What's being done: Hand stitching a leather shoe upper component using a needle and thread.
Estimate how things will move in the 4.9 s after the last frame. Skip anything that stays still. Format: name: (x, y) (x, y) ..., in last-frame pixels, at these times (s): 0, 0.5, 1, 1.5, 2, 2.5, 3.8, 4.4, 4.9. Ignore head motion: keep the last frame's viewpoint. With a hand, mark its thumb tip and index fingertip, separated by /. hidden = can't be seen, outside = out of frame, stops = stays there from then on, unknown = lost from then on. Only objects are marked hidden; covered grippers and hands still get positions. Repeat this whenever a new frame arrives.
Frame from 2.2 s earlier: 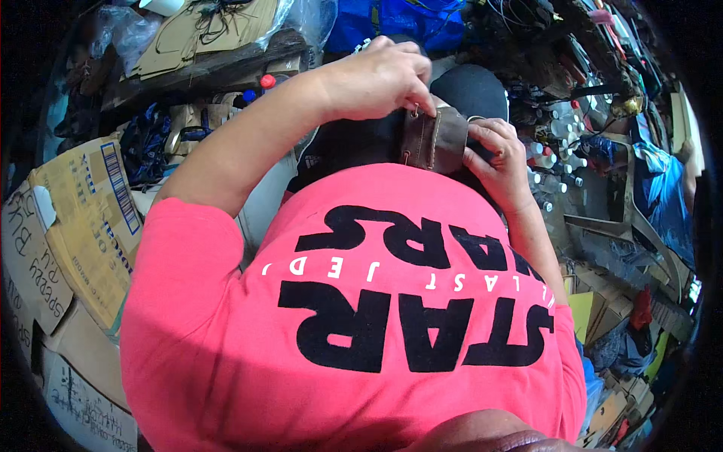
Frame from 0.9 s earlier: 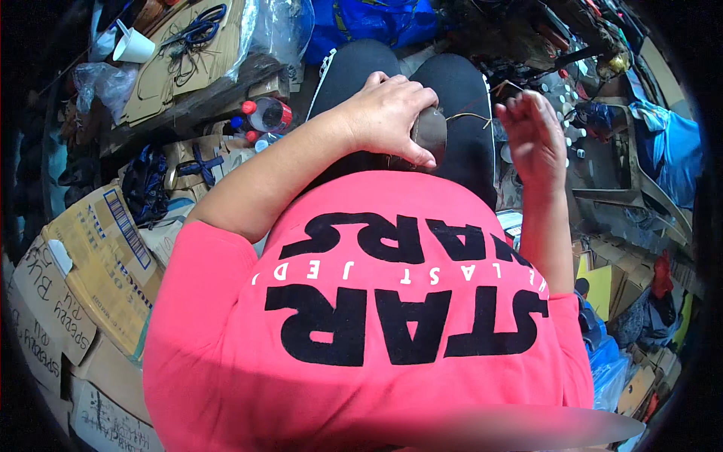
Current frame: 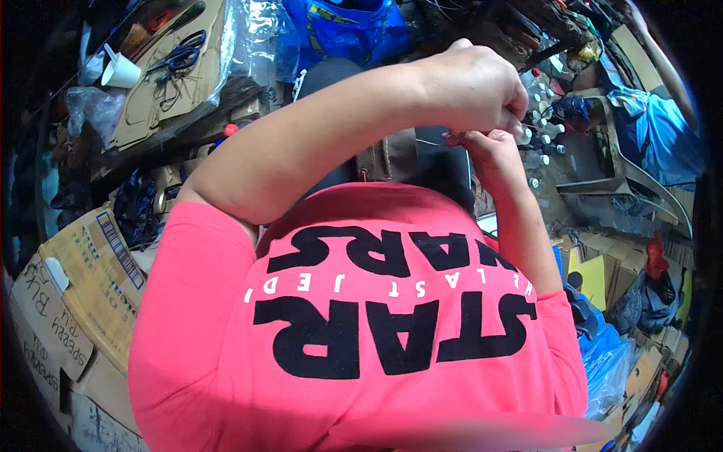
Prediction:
brown leather shoe upper: (386, 156) (386, 156) (386, 156) (386, 156) (386, 156) (386, 156) (355, 130) (355, 119) (355, 119)
needle with tan thread: (443, 140) (446, 130) (439, 103) (342, 78) (315, 79) (442, 97) (286, 74) (416, 91) (301, 99)
left hand: (507, 121)/(502, 110) (427, 123)/(427, 119) (411, 45)/(423, 53) (288, 2)/(290, 16) (277, 32)/(290, 42) (428, 95)/(435, 85) (236, 15)/(237, 22) (387, 45)/(410, 55) (316, 108)/(325, 106)
right hand: (460, 125)/(451, 117) (468, 135)/(467, 126) (472, 127)/(466, 121) (395, 102)/(393, 108) (420, 114)/(402, 87) (466, 84)/(451, 77) (405, 121)/(413, 146) (440, 73)/(417, 92) (217, 23)/(220, 10)

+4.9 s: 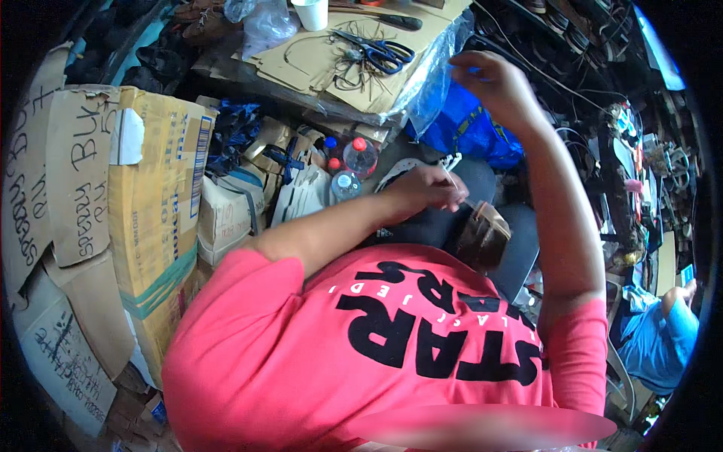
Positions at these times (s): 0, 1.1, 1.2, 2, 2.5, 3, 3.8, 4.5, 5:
brown leather shoe upper: (483, 235) (483, 235) (483, 235) (483, 235) (483, 235) (483, 235) (483, 235) (504, 230) (501, 199)
blue-handled scissors: (377, 50) (522, 96) (538, 115) (523, 253) (518, 243) (529, 238) (567, 234) (580, 205) (558, 254)
needle with tan thread: (454, 183) (450, 179) (450, 179) (504, 215) (500, 214) (491, 72) (331, 34) hidden hidden
left hand: (460, 198)/(461, 198) (415, 109)/(415, 81) (432, 126)/(435, 99) (510, 213)/(509, 205) (503, 209)/(502, 202) (506, 69)/(498, 67) (332, 34)/(329, 29) (501, 241)/(507, 224) (517, 187)/(514, 202)
right hand: (453, 75)/(455, 62) (525, 107)/(502, 93) (541, 132)/(517, 110) (512, 292)/(533, 253) (517, 271)/(533, 248) (521, 273)/(542, 259) (555, 251)/(553, 244) (569, 227)/(566, 211) (551, 273)/(545, 266)

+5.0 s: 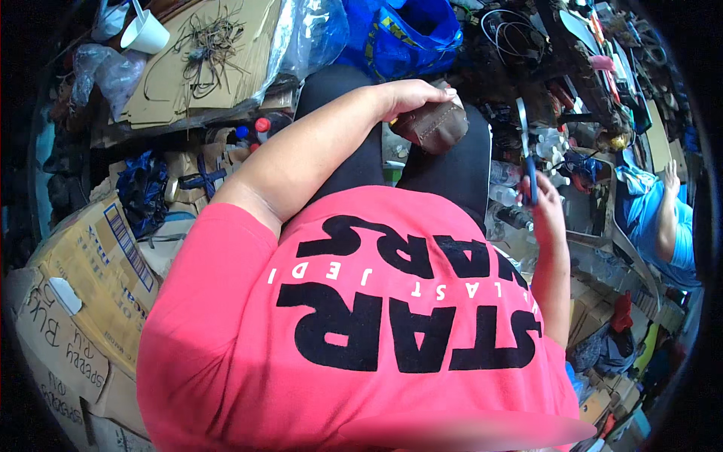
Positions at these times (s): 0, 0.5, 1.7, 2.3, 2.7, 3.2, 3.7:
brown leather shoe upper: (434, 120) (433, 122) (434, 119) (406, 62) (467, 124) (575, 206) (479, 227)
blue-handled scissors: (528, 158) (483, 186) (268, 7) (222, 16) stops
left hand: (452, 95)/(457, 112) (453, 91)/(458, 106) (450, 132)/(447, 114) (435, 137)/(444, 114) (469, 118)/(480, 78) (443, 58)/(438, 48) (377, 88)/(370, 73)
right hand: (526, 181)/(518, 173) (503, 199)/(482, 198) (280, 17)/(291, 7) (435, 33)/(443, 26) (473, 108)/(463, 84) (591, 204)/(601, 179) (475, 236)/(492, 227)

